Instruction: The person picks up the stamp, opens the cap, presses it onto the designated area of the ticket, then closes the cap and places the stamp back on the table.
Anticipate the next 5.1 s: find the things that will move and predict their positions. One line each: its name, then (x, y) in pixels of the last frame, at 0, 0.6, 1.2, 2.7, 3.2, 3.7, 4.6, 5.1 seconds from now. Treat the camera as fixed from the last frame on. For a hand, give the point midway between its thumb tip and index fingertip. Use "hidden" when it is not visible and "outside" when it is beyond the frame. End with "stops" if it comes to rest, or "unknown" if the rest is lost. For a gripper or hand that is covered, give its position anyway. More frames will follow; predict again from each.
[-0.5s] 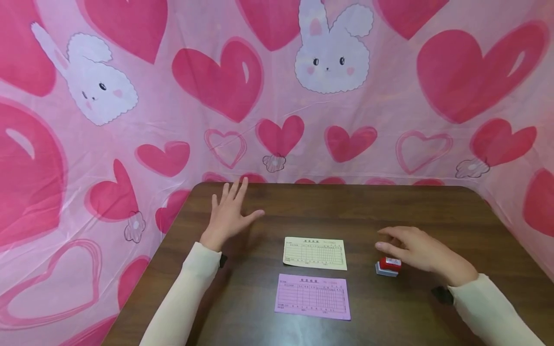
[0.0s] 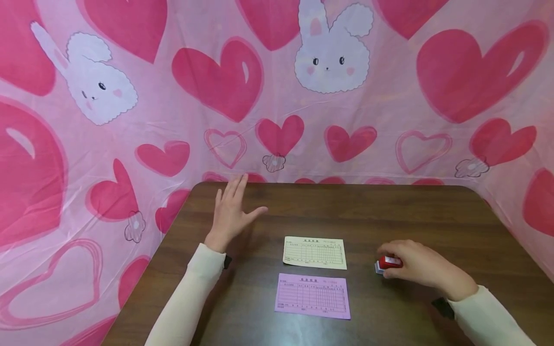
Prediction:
red and white stamp: (388, 264) (384, 259) (362, 231) (342, 219) stops
pale blue stamp cap: (379, 272) (378, 268) (352, 236) (331, 225) (330, 224) (331, 222) (328, 222) (319, 223)
left hand: (256, 192) (272, 196) (293, 206) (335, 228) (334, 227) (333, 225) (331, 223) (322, 223)
right hand: (381, 271) (379, 264) (362, 233) (342, 219) stops

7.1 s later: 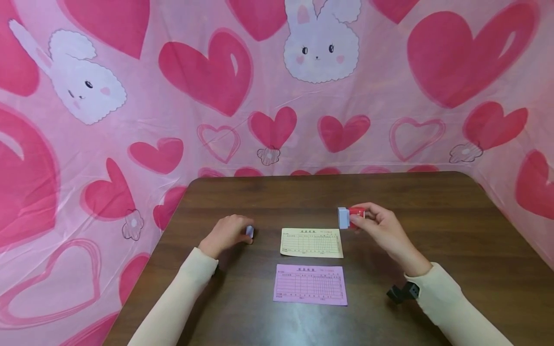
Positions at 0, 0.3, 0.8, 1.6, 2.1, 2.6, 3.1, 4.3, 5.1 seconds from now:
red and white stamp: (351, 216) (351, 216) (351, 215) (358, 215) (358, 215) (357, 217) (354, 225) (344, 289) (343, 290)
left hand: (253, 238) (254, 239) (254, 239) (275, 237) (293, 270) (292, 289) (292, 291) (295, 289) (295, 288)
right hand: (352, 214) (353, 215) (353, 214) (360, 213) (360, 213) (360, 215) (355, 225) (336, 299) (337, 301)

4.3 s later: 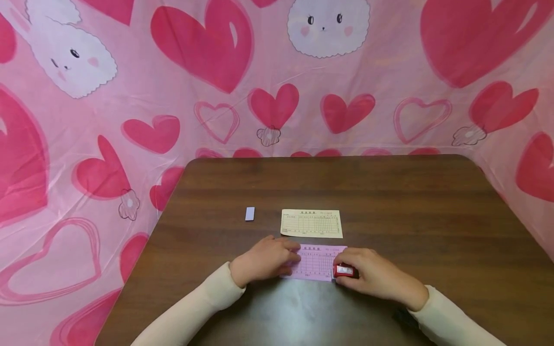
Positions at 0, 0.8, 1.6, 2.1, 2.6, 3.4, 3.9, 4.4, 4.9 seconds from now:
red and white stamp: (344, 271) (343, 272) (341, 271) (341, 271) (342, 272) (356, 237) (356, 232) (361, 228) (363, 227)
pink paper ticket: (314, 262) (314, 262) (314, 262) (314, 262) (314, 262) (316, 263) (296, 261) (269, 256) (244, 244)
left hand: (295, 271) (295, 269) (296, 269) (296, 269) (295, 269) (294, 270) (280, 265) (256, 262) (233, 252)
right hand: (336, 280) (338, 282) (339, 285) (340, 284) (338, 283) (351, 247) (351, 241) (356, 236) (359, 234)

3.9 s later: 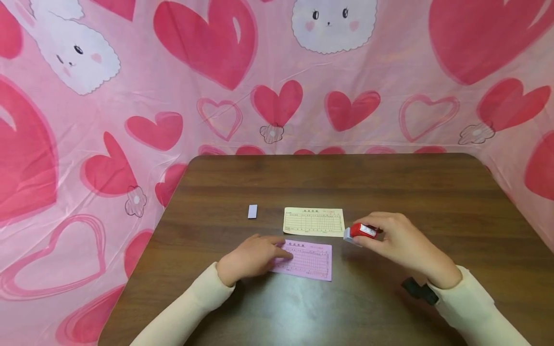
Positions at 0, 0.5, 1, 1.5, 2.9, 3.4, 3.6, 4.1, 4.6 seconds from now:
red and white stamp: (359, 232) (365, 228) (367, 227) hidden (374, 221) (368, 224) (366, 226) (362, 236) (359, 244)
pink paper ticket: (299, 259) (271, 254) (246, 242) (240, 232) stops
yellow paper ticket: (314, 222) (314, 222) (314, 222) (314, 222) (316, 221) (317, 229) (318, 235) (322, 254) (324, 261)
left hand: (282, 264) (259, 260) (236, 250) (230, 238) (304, 231) (305, 239) (306, 247) (308, 266) (308, 275)

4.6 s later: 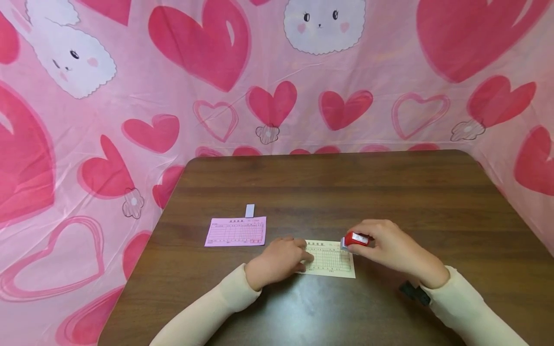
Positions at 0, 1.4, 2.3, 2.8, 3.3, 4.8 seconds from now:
red and white stamp: (354, 240) (347, 264) (346, 264) (345, 265) (345, 264) (358, 230)
right hand: (349, 249) (342, 274) (342, 275) (343, 277) (344, 277) (353, 239)

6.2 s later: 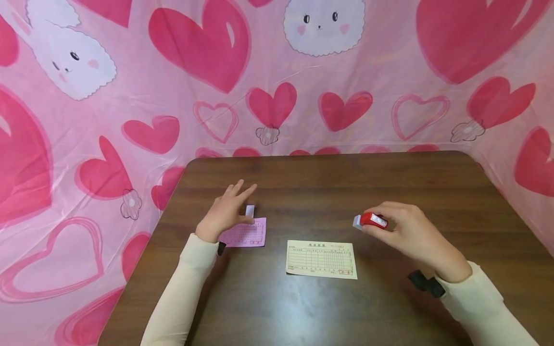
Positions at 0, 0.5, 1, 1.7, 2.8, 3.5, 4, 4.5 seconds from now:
red and white stamp: (370, 221) (377, 218) (375, 219) (375, 218) (365, 194) (352, 191) (348, 195) (346, 198)
pale blue stamp cap: (250, 210) (250, 210) (250, 212) (251, 210) (294, 185) (322, 194) (330, 199) (333, 204)
left hand: (254, 205) (253, 209) (252, 214) (255, 213) (294, 193) (324, 202) (332, 208) (333, 212)
right hand: (365, 229) (373, 225) (371, 226) (370, 226) (365, 197) (353, 192) (347, 195) (345, 198)

